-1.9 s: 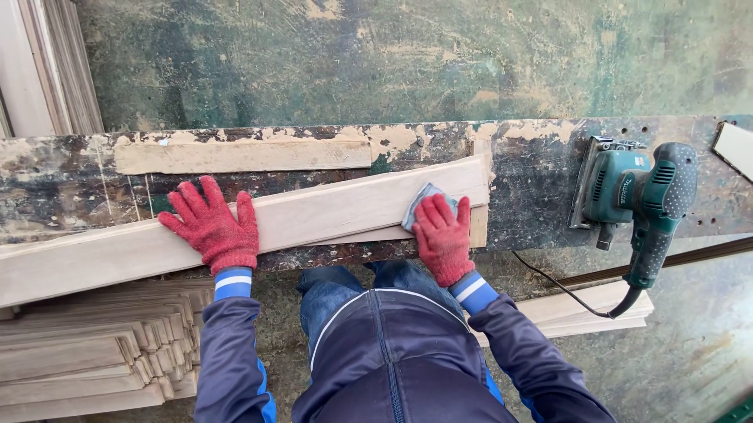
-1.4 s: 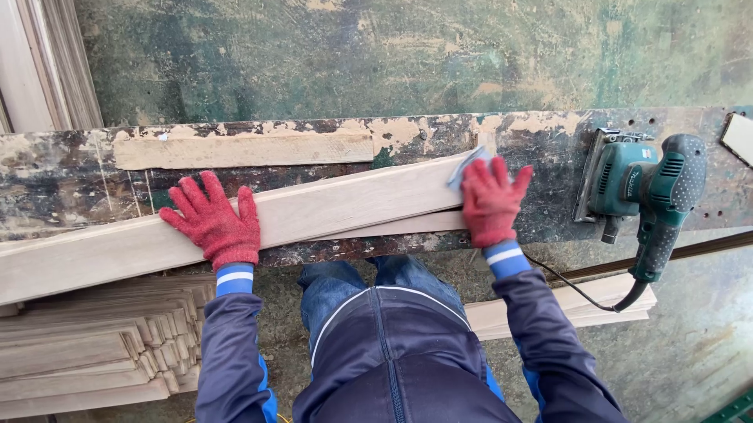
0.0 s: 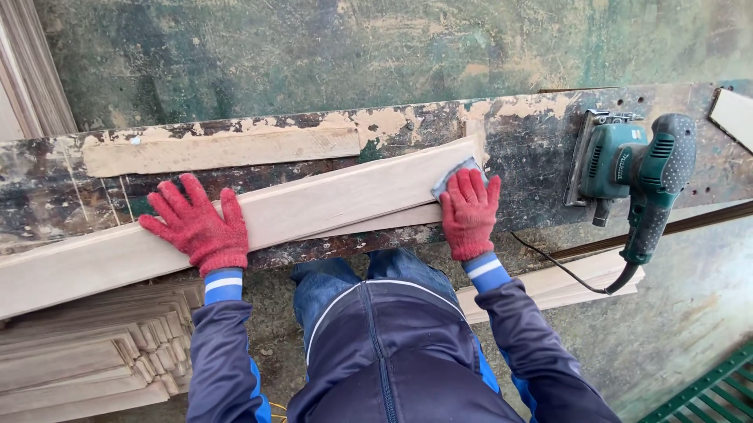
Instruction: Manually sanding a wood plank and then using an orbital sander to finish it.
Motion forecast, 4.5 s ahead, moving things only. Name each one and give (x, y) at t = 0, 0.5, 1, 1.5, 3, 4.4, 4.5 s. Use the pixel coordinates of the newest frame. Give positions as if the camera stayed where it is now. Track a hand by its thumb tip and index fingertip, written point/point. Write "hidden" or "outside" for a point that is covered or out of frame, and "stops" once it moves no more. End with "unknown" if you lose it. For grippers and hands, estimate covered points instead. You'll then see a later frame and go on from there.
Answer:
long pale wood plank: (212, 231) (199, 236) (180, 240) (165, 244) (179, 251) (188, 243) (191, 244)
blue-grey sandpaper piece: (459, 180) (448, 168) (325, 210) (343, 223) (343, 217) (438, 160) (441, 162)
left hand: (231, 189)/(186, 175) (222, 195)/(177, 180) (209, 212)/(170, 192) (207, 215)/(168, 194) (188, 215)/(154, 201) (178, 212)/(144, 195) (181, 213)/(146, 196)
right hand: (439, 194)/(448, 178) (439, 179)/(445, 162) (316, 228)/(310, 215) (336, 234)/(333, 229) (327, 195)/(332, 154) (446, 125)/(473, 98) (440, 129)/(469, 103)

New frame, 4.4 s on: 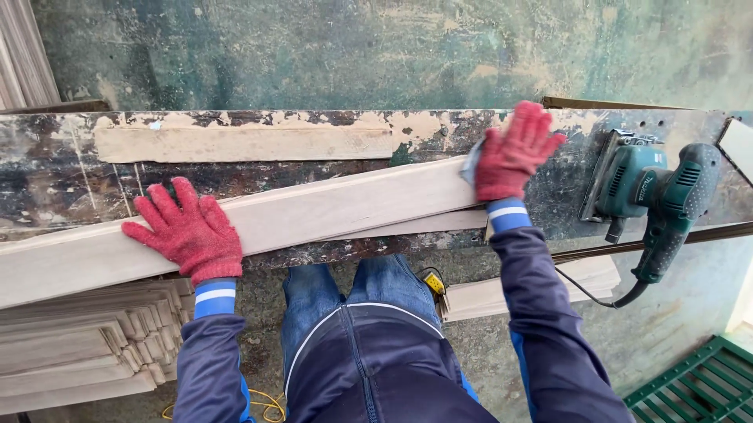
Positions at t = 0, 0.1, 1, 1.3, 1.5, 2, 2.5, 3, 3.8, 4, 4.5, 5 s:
long pale wood plank: (221, 229) (224, 230) (235, 226) (236, 228) (235, 229) (220, 220) (223, 217) (218, 215) (226, 212) (209, 221) stops
blue-grey sandpaper piece: (480, 162) (483, 164) (404, 195) (476, 159) (395, 202) (469, 169) (422, 164) (433, 169) (365, 191) (450, 165) (277, 218) (265, 226)
left hand: (211, 194)/(179, 174) (214, 196)/(181, 176) (211, 198)/(183, 178) (213, 199)/(184, 179) (210, 200)/(181, 182) (206, 187)/(176, 167) (198, 186)/(172, 168) (201, 188)/(176, 173) (204, 182)/(175, 165) (195, 192)/(160, 174) (221, 219)/(178, 180) (198, 242)/(129, 202)
right hand: (493, 127)/(525, 102) (486, 130)/(521, 107) (384, 166)/(404, 128) (475, 121)/(511, 91) (373, 174)/(396, 133) (510, 162)/(516, 147) (403, 195)/(419, 168) (417, 198)/(435, 175) (342, 230)/(358, 196) (433, 190)/(455, 164) (280, 256)/(277, 225) (265, 264)/(262, 235)

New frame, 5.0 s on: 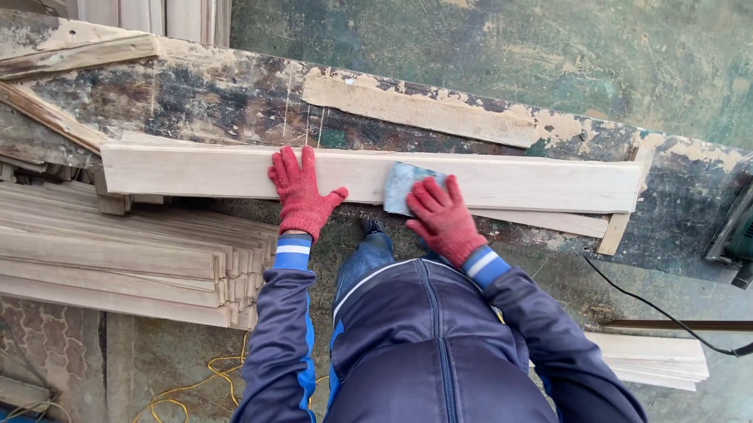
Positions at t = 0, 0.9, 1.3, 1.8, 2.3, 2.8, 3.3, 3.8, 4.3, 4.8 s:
blue-grey sandpaper piece: (412, 189) (441, 191) (393, 186) (480, 187) (433, 157) (500, 165) (467, 180) (466, 177) (521, 195) (550, 177)
left hand: (347, 194)/(307, 148) (347, 193)/(297, 151) (345, 195)/(297, 153) (347, 195)/(297, 154) (346, 196)/(297, 155) (343, 195)/(291, 153) stops
right hand: (402, 224)/(408, 196) (440, 225)/(440, 198) (387, 222)/(389, 194) (466, 227)/(475, 198) (420, 194)/(430, 162) (477, 204)/(490, 169) (438, 222)/(453, 183) (444, 213)/(453, 183) (498, 229)/(509, 201) (527, 202)/(538, 177)

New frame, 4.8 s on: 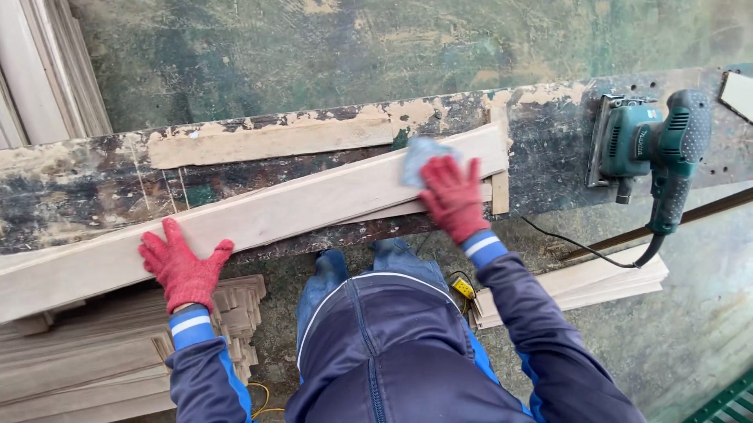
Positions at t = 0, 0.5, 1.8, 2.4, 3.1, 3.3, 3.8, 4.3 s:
long pale wood plank: (249, 220) (254, 219) (251, 227) (246, 222) (245, 218) (246, 219) (286, 205) (295, 218)
blue-grey sandpaper piece: (431, 163) (407, 180) (493, 147) (468, 150) (477, 140) (431, 175) (538, 177) (541, 216)
left hand: (232, 243)/(169, 220) (236, 243)/(172, 221) (235, 246)/(169, 225) (230, 242)/(171, 231) (225, 242)/(172, 232) (227, 244)/(174, 234) (213, 243)/(182, 258) (203, 246)/(215, 249)
right hand: (419, 192)/(421, 166) (393, 209)/(395, 184) (472, 175)/(482, 152) (431, 178)/(444, 157) (457, 163)/(469, 141) (405, 203)/(414, 177) (524, 187)/(548, 169) (458, 210)/(471, 192)

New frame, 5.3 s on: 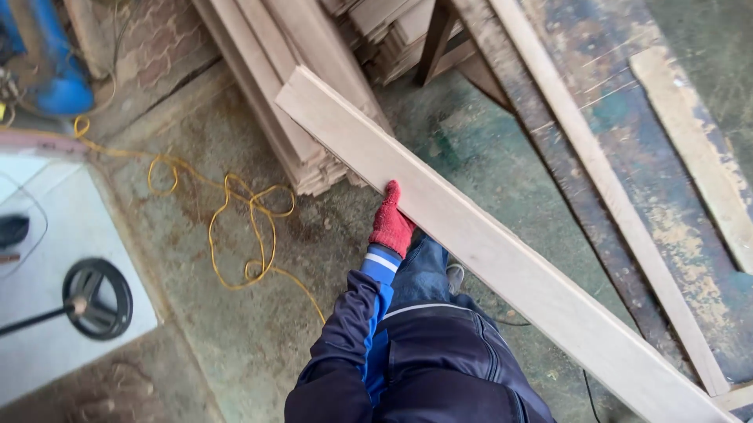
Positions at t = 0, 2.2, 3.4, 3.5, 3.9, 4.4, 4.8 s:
long pale wood plank: (500, 261) (244, 118) (239, 61) (239, 61) hidden hidden hidden
left hand: (389, 181)/(398, 183) (267, 132)/(271, 138) (283, 197)/(285, 187) (294, 198)/(297, 190) (392, 284)/(402, 288) (460, 396)/(459, 395) outside
right hand: (736, 395)/(735, 406) (324, 268)/(331, 267) (323, 247)/(334, 248) (328, 252)/(340, 252) (394, 390)/(402, 392) outside/(301, 419) outside

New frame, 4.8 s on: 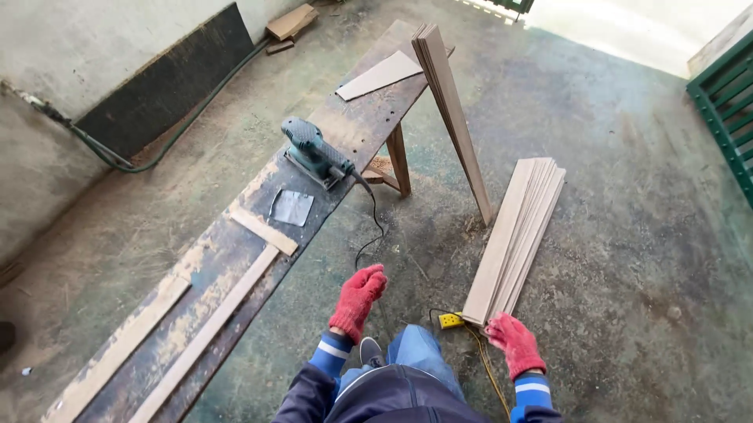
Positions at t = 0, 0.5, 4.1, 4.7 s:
bundle of wood planks: (454, 118) (454, 118) (243, 340) (221, 359)
left hand: (378, 280)/(382, 271) (338, 289)/(330, 289) (181, 406)/(178, 407) outside
right hand: (504, 321)/(498, 318) (472, 162)/(473, 163) (277, 223)/(276, 216) (253, 290)/(239, 264)

